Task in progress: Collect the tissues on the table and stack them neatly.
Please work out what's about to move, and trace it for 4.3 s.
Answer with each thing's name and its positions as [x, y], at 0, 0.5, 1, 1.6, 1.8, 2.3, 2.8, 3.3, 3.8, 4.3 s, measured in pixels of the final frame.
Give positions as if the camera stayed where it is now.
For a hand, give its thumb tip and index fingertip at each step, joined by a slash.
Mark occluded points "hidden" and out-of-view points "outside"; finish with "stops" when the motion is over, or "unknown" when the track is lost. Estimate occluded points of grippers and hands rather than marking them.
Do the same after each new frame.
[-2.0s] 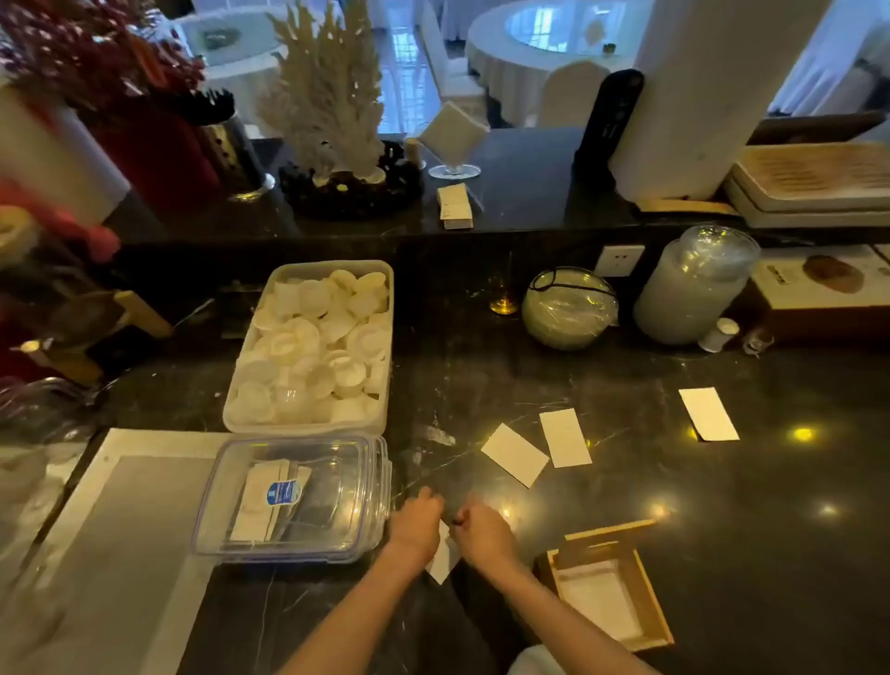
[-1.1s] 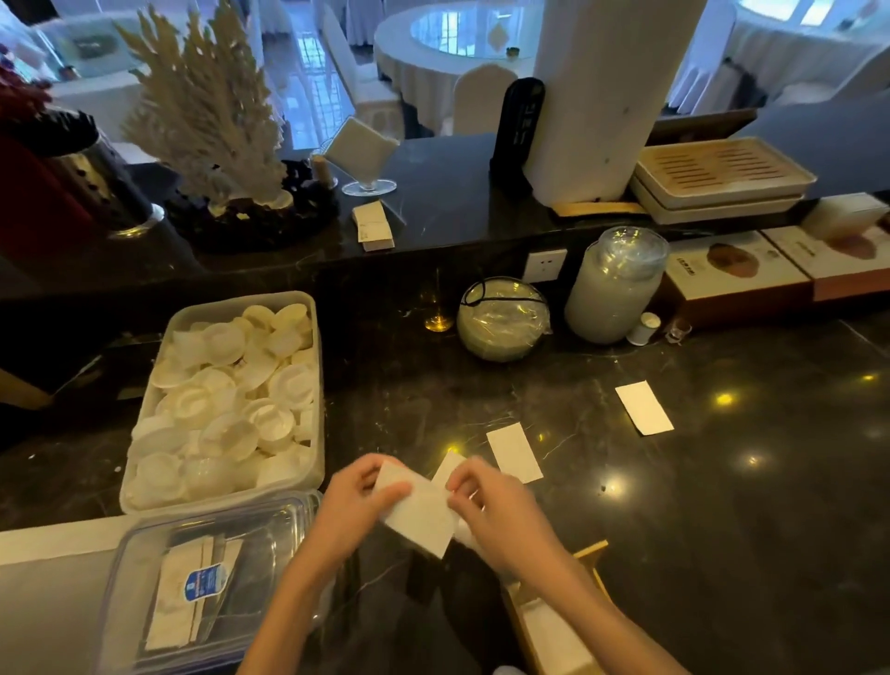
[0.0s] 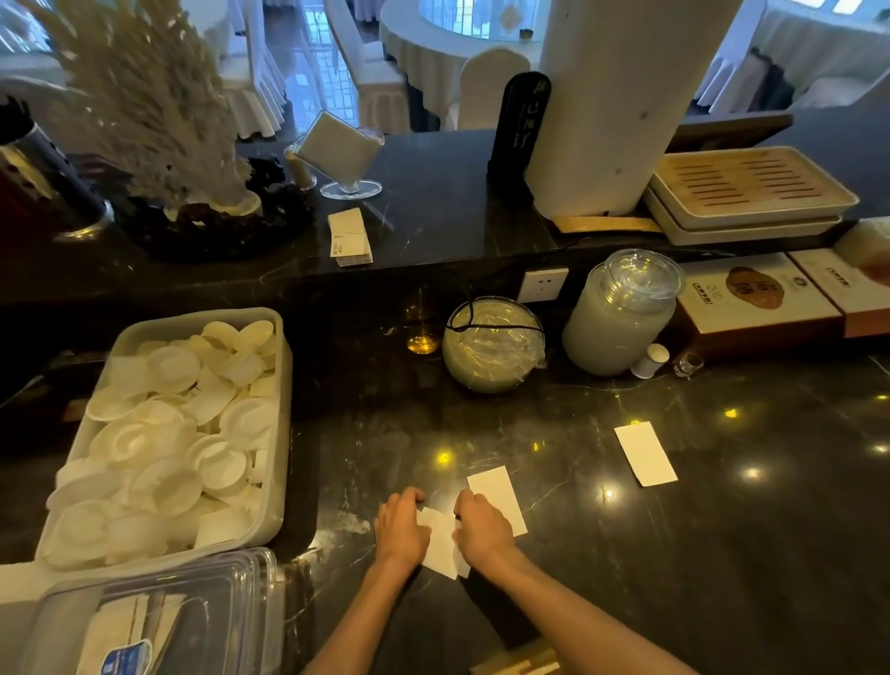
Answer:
white folded tissue: [438, 541] [476, 501] [501, 509] [501, 524] [504, 527] [591, 503] [651, 458] [647, 508] [667, 574] [690, 632]
left hand: [422, 527]/[425, 498] [470, 480]/[479, 462] [492, 490]/[491, 461] [497, 513]/[482, 476] [500, 509]/[487, 486] [584, 493]/[582, 475] [640, 443]/[635, 419] [636, 508]/[615, 472] [646, 555]/[644, 526] [673, 631]/[663, 598]
right hand: [462, 525]/[459, 506] [486, 495]/[487, 489] [514, 511]/[514, 500] [521, 513]/[516, 505] [522, 515]/[517, 499] [591, 521]/[595, 511] [659, 475]/[670, 469] [668, 529]/[669, 517] [687, 600]/[677, 566] [719, 657]/[712, 628]

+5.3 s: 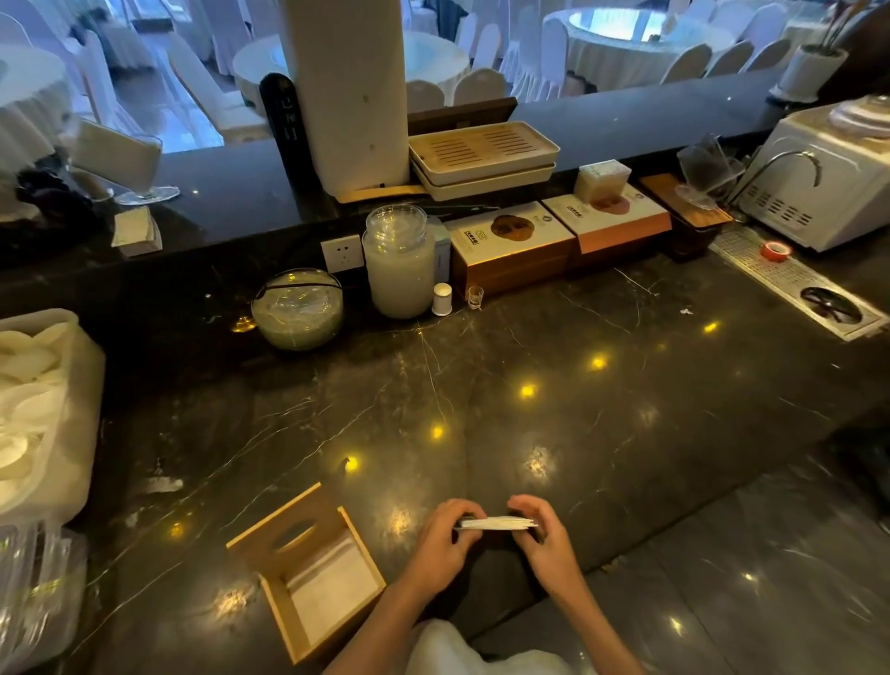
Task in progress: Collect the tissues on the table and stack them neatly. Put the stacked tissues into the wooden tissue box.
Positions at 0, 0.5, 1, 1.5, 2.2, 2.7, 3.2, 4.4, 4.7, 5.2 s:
white folded tissue: [496, 523] [488, 514] [484, 518] [445, 528] [394, 538] [380, 543] [372, 569] [369, 578] [363, 583] [375, 567]
wooden tissue box with lid: [317, 582] [317, 582] [317, 582] [317, 582] [354, 561] [389, 544] [387, 540] [382, 544] stops
left hand: [480, 530]/[487, 518] [472, 523]/[479, 500] [472, 529]/[476, 513] [435, 521]/[436, 503] [308, 566]/[299, 534] [333, 562]/[323, 527] [330, 571]/[326, 532] [330, 568]/[323, 530] [329, 568]/[324, 530] [331, 562]/[322, 523]
right hand: [516, 536]/[510, 507] [507, 523]/[501, 489] [500, 525]/[495, 508] [451, 529]/[438, 511] [396, 550]/[391, 527] [396, 542]/[374, 519] [384, 547]/[369, 540] [373, 572]/[365, 539] [359, 575]/[366, 542] [370, 630]/[357, 579]

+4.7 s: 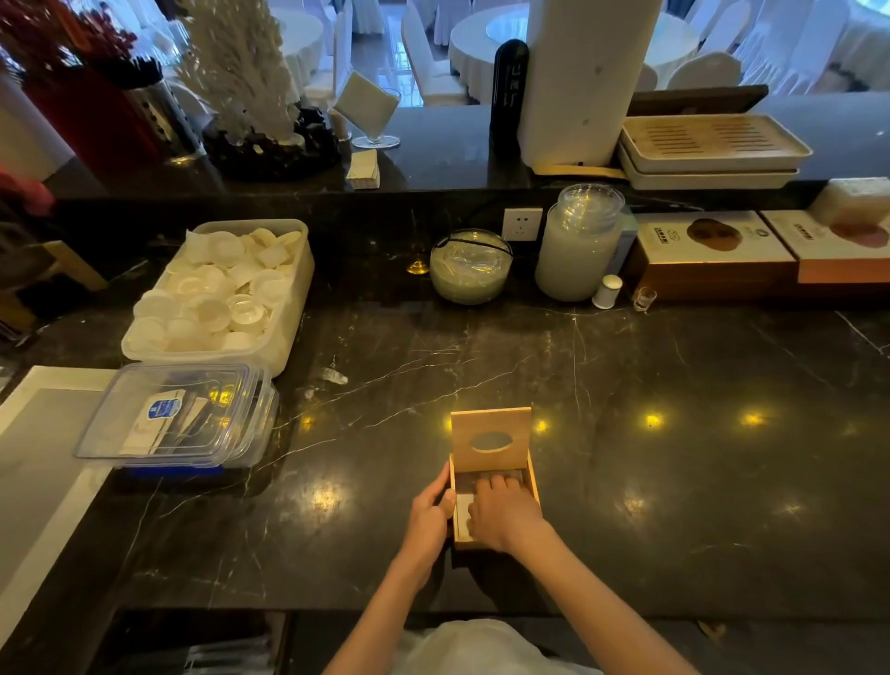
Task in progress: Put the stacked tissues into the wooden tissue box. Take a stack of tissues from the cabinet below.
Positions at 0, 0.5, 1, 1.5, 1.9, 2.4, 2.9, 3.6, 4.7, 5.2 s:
white folded tissue: [476, 518] [491, 509] [490, 504] [483, 515] [483, 514] [483, 513] [490, 513] stops
left hand: [449, 493]/[451, 460] [452, 489]/[455, 453] [452, 491]/[454, 456] [452, 493]/[453, 460] [451, 493]/[451, 460] [450, 494]/[450, 461] [451, 491]/[451, 459] [401, 541]/[398, 510] [199, 654]/[205, 645] [211, 563]/[211, 549]
right hand: [472, 510]/[481, 486] [472, 559]/[467, 513] [477, 552]/[462, 494] [476, 551]/[468, 485] [476, 549]/[466, 485] [486, 553]/[460, 487] [481, 562]/[460, 486] [430, 567]/[438, 541] [258, 640]/[262, 651] [251, 571]/[252, 578]

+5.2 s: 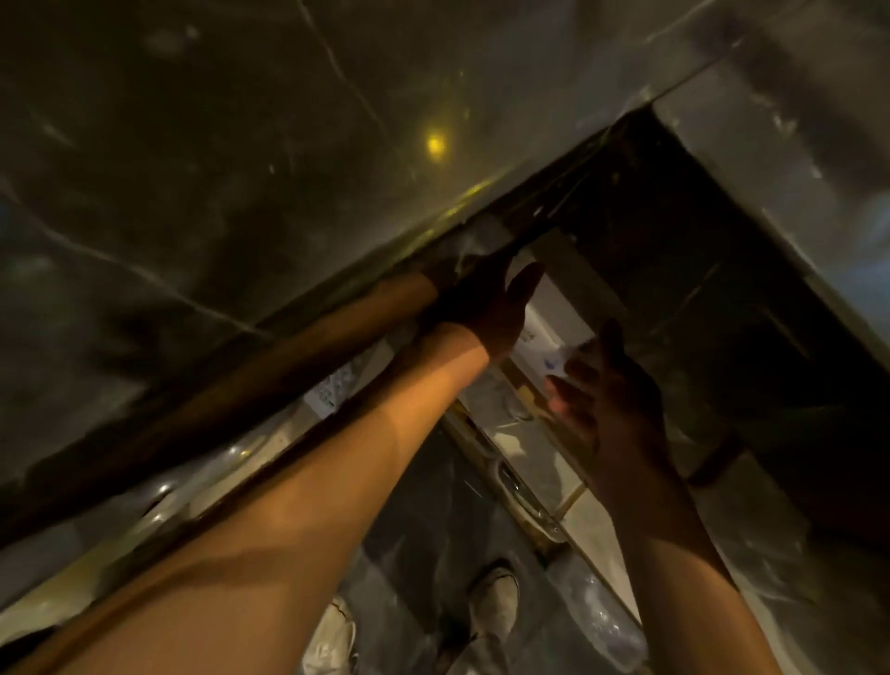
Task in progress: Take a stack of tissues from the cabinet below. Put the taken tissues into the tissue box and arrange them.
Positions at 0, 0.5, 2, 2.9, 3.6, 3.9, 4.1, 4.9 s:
left hand: [536, 264]/[518, 243] [568, 290]/[497, 275] unknown
right hand: [582, 345]/[566, 356] [568, 345]/[548, 356] unknown

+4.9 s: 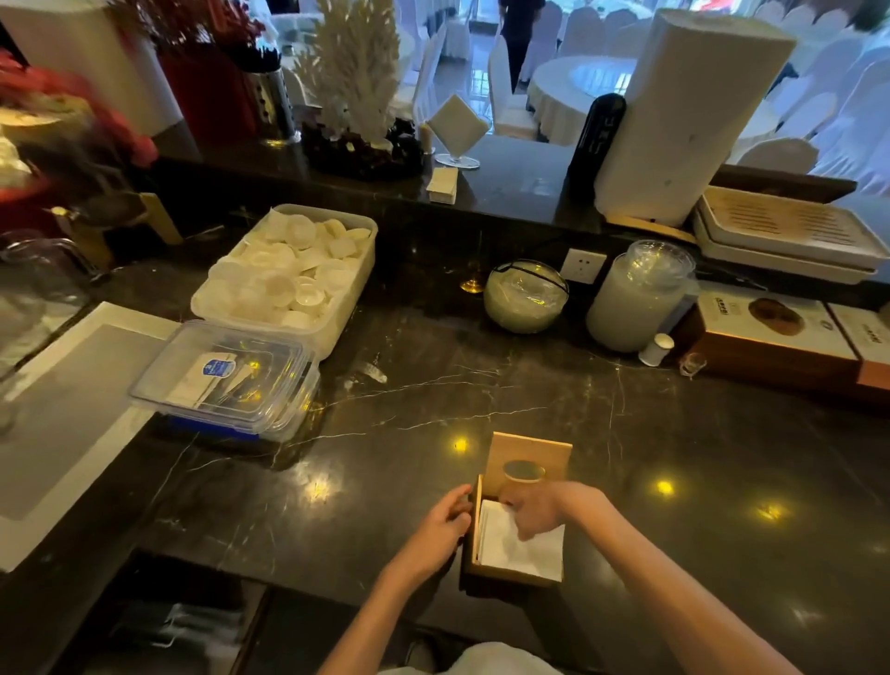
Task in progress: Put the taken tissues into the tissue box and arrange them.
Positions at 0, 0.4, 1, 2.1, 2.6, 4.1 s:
thick stack of white tissues: [521, 540] [517, 540] [512, 538] [511, 535] [519, 544] [503, 449]
left hand: [468, 516]/[474, 486] [465, 525]/[478, 498] [476, 511]/[482, 486] [489, 509]/[490, 497] [481, 531]/[492, 515] [493, 496]/[505, 494]
right hand: [520, 531]/[499, 503] [512, 532]/[509, 526] [511, 531]/[500, 514] [539, 537]/[541, 523] [527, 542]/[533, 511] [542, 497]/[543, 497]

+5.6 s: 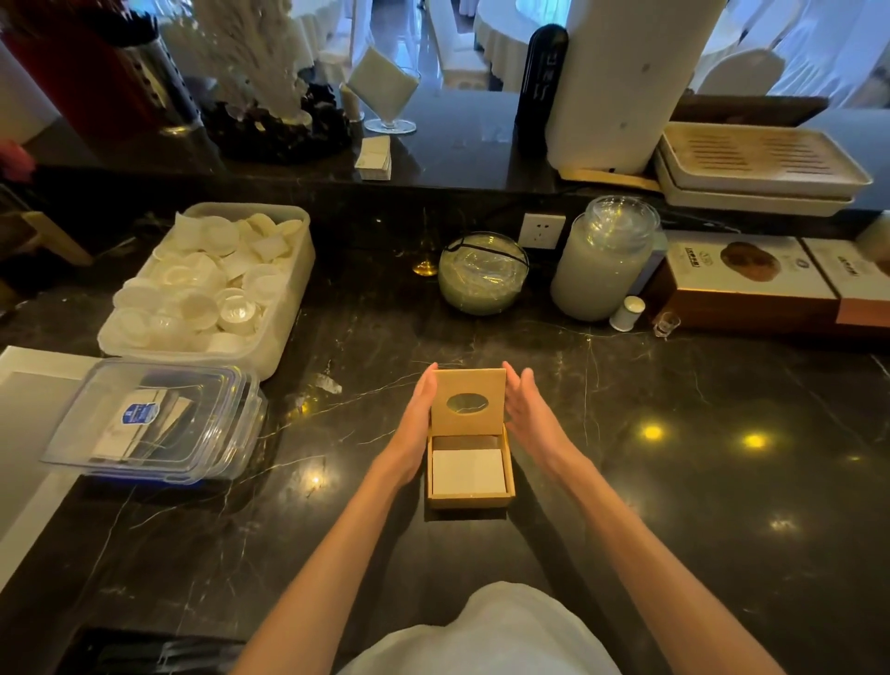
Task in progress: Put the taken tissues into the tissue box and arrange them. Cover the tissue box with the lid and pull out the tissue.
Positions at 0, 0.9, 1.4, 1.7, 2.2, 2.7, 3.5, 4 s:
thick stack of white tissues: [467, 470] [467, 470] [454, 461] [453, 459] [463, 460] [463, 462] [465, 459] [465, 455]
left hand: [435, 375]/[442, 365] [446, 455]/[443, 411] [443, 458]/[441, 413] [442, 457]/[440, 413] [442, 458]/[457, 432] [458, 448]/[468, 448] [458, 445]/[465, 449] [453, 437]/[460, 438]
right hand: [521, 371]/[507, 365] [483, 454]/[472, 454] [452, 459]/[455, 459] [454, 461]/[454, 452] [480, 469]/[476, 467] [470, 453]/[470, 460] [471, 459]/[462, 452] [467, 450]/[465, 429]

